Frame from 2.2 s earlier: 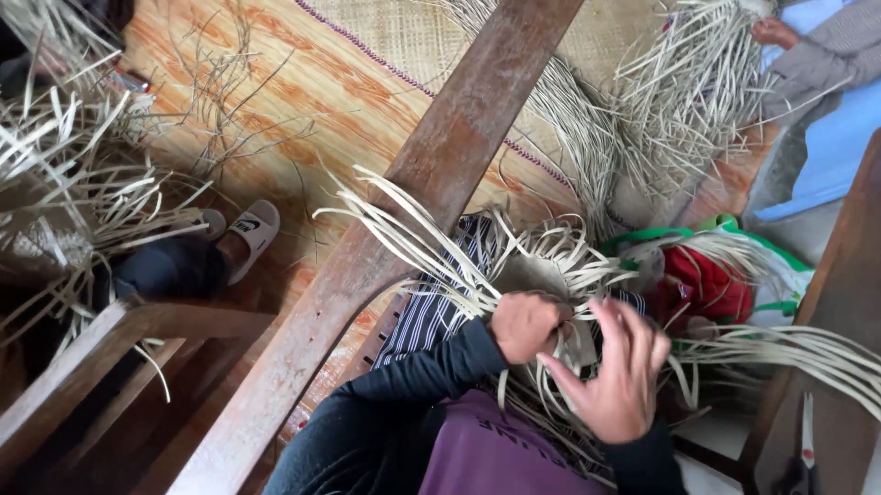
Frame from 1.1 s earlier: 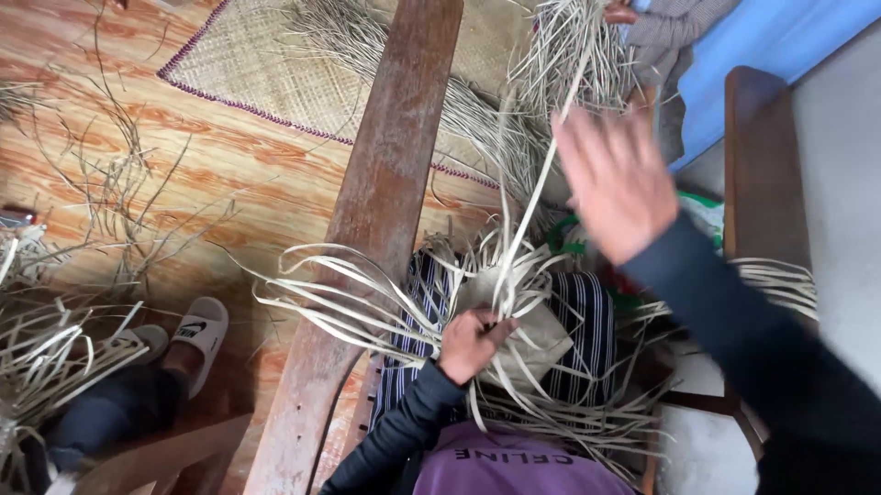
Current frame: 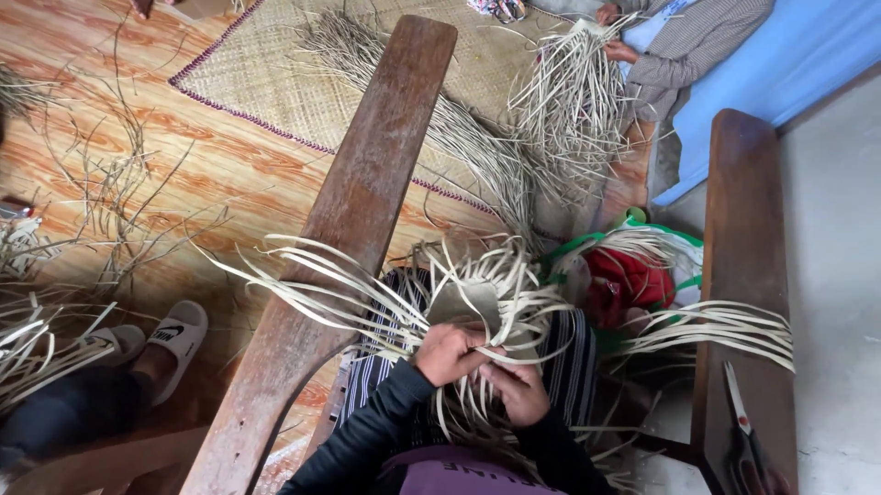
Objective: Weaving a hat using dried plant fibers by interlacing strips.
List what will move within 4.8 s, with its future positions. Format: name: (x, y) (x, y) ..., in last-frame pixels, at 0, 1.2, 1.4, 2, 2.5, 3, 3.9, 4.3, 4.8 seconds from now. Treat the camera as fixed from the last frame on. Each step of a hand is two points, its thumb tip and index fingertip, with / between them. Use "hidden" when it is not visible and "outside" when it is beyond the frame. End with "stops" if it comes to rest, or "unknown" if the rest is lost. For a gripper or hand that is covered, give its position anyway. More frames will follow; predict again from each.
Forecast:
partly woven straw hat: (482, 323) (476, 326) (472, 314) (474, 305) (478, 310) (472, 308) (470, 316) (465, 328) (493, 333)
left hand: (495, 353)/(495, 355) (456, 362)/(448, 357) (446, 349)/(444, 351) (466, 336)/(455, 351) (457, 343)/(442, 359) (323, 356)/(332, 350) (443, 339)/(438, 338) (448, 348)/(430, 363) (503, 349)/(491, 344)
right hand: (483, 367)/(478, 350) (468, 379)/(467, 377) (463, 373)/(475, 385) (483, 343)/(492, 331) (424, 387)/(417, 381) (455, 360)/(469, 347) (473, 359)/(475, 331) (487, 346)/(491, 324) (491, 383)/(521, 338)

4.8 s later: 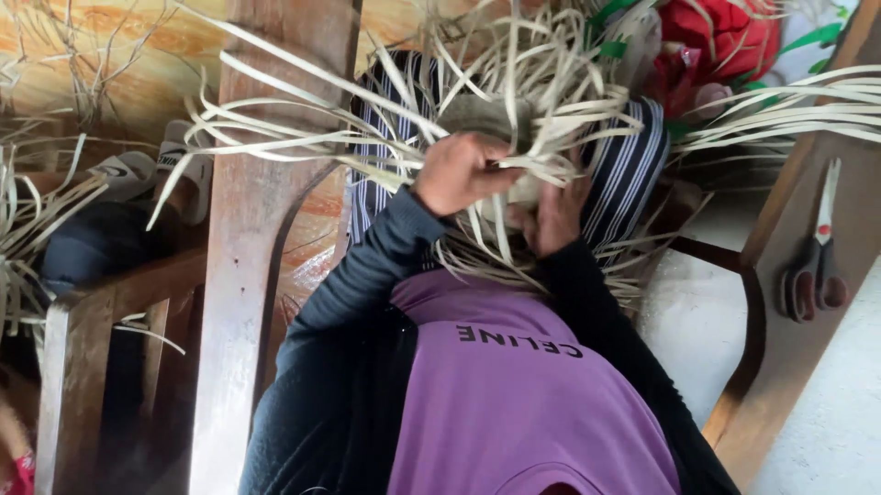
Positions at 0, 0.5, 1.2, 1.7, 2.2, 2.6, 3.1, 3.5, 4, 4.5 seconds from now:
partly woven straw hat: (512, 148) (489, 154) (476, 155) (458, 158) (471, 165) (461, 164) (455, 157) (445, 155) (447, 154) (459, 166)
left hand: (524, 171)/(508, 165) (446, 189)/(443, 192) (442, 204)/(457, 201) (435, 210)/(448, 210) (437, 215)/(439, 216) (437, 212)/(437, 218) (446, 218)/(440, 218) (423, 201)/(424, 197) (423, 199)/(424, 203) (419, 196)/(417, 203)
right hand: (508, 209)/(551, 151) (486, 213)/(532, 149) (516, 215)/(521, 201) (442, 209)/(440, 219) (464, 268)/(451, 261) (459, 239)/(466, 234) (444, 198)/(433, 205) (437, 182)/(426, 180) (433, 174)/(442, 166) (434, 252)/(433, 258)

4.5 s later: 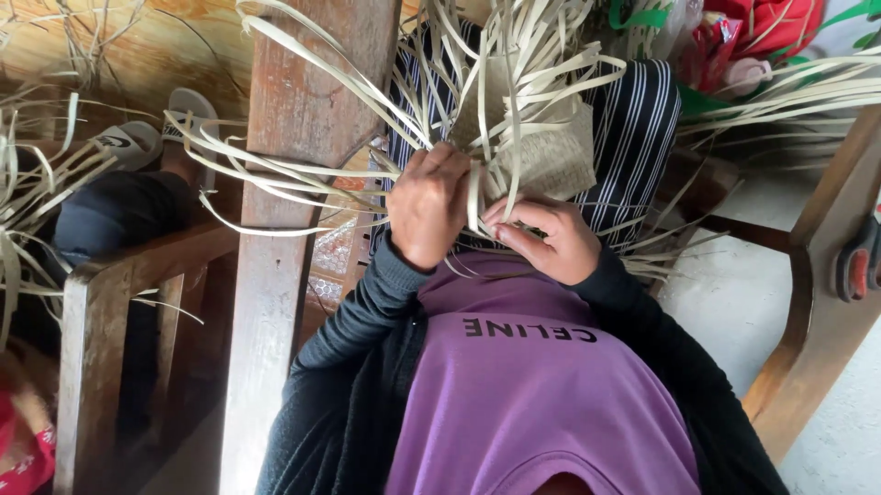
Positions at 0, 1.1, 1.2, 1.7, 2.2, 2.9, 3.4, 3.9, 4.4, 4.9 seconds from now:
partly woven straw hat: (523, 135) (526, 134) (532, 131) (530, 131) (529, 131) (536, 139) (540, 143) (542, 142) (530, 145) (521, 158)
left hand: (474, 168)/(471, 175) (501, 170)/(492, 175) (493, 165)/(488, 180) (500, 173)/(482, 185) (490, 163)/(490, 177) (487, 166)/(487, 183) (487, 164)/(485, 186) (499, 162)/(507, 165) (504, 152)/(503, 156) (495, 165)/(499, 179)
right hand: (496, 227)/(493, 233) (510, 202)/(524, 184) (515, 200)/(519, 190) (521, 161)/(514, 170) (493, 135)/(490, 130) (485, 211)/(515, 221) (524, 178)/(525, 194) (489, 119)/(475, 118) (513, 137)/(515, 140) (506, 153)/(516, 157)

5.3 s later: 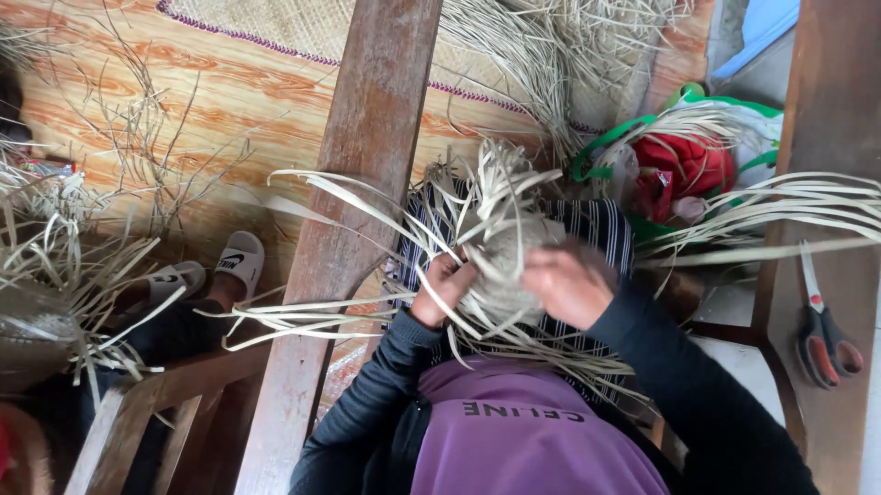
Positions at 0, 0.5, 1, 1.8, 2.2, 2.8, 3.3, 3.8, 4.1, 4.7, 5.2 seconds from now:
partly woven straw hat: (509, 258) (517, 252) (523, 258) (512, 240) (510, 244) (507, 249) (533, 257) (515, 257) (505, 252) (514, 252) (514, 250)
left hand: (485, 264)/(490, 273) (510, 248)/(496, 271) (513, 251)/(504, 249) (496, 249)/(485, 247) (496, 260)/(482, 217) (522, 258)/(524, 261) (529, 240)/(532, 220) (503, 235)/(507, 215) (377, 265)/(420, 255) (478, 254)/(464, 248) (484, 266)/(470, 263)
right hand: (529, 270)/(546, 282) (518, 307)/(530, 283) (612, 210)/(624, 203) (501, 245)/(503, 236) (500, 249)/(504, 240) (522, 244)/(526, 247) (730, 208)/(722, 215) (502, 221)/(494, 184) (511, 243)/(523, 232) (512, 302)/(507, 268) (511, 309)/(505, 277)

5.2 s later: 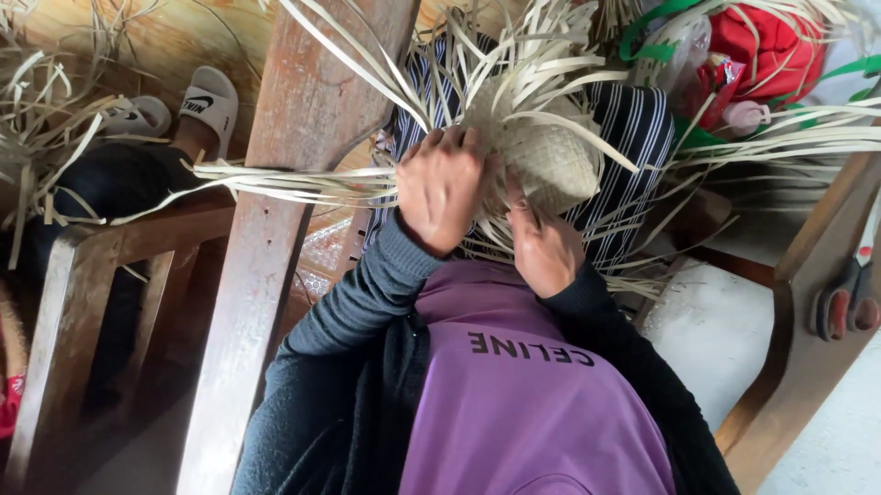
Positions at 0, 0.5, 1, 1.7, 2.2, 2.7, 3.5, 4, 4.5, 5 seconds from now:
partly woven straw hat: (531, 144) (543, 148) (530, 167) (522, 173) (512, 166) (517, 158) (506, 153) (504, 140) (610, 112) (533, 134)
left hand: (489, 160)/(473, 153) (479, 148)/(482, 149) (442, 193)/(442, 193) (471, 236)/(468, 225) (435, 188)/(441, 190) (455, 200)/(464, 204) (439, 203)/(433, 205) (450, 189)/(444, 191) (642, 171)/(647, 159) (489, 203)/(488, 202)
right hand: (511, 217)/(512, 178) (512, 218)/(514, 174) (512, 247)/(506, 205) (487, 249)/(493, 238) (470, 225)/(479, 227) (460, 234)/(475, 225) (458, 225)/(462, 231) (483, 205)/(482, 205) (651, 140)/(655, 118) (611, 109)/(606, 93)

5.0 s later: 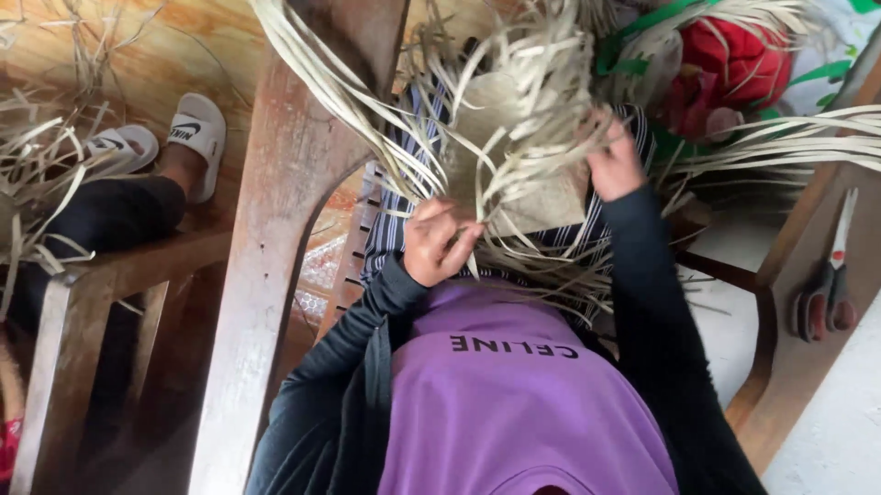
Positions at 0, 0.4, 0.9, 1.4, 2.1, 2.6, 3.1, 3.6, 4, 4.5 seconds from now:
partly woven straw hat: (518, 154) (515, 150) (523, 141) (508, 144) (500, 141) (497, 145) (505, 151) stops
left hand: (479, 227)/(478, 225) (467, 214)/(453, 221) (483, 191)/(470, 195) (469, 187)/(466, 195) (469, 202)/(473, 196) (458, 200)/(467, 203) (440, 203)/(449, 201) (458, 202)/(457, 206) (460, 201)/(461, 206) (463, 208)/(463, 205)
right hand: (592, 125)/(586, 109) (649, 122)/(627, 85) (587, 144)/(592, 128) (607, 199)/(619, 156) (467, 181)/(472, 181) (462, 199)/(463, 203) (463, 214)/(454, 224) (509, 245)/(506, 233) (474, 228)/(489, 214) (479, 224)/(485, 236)

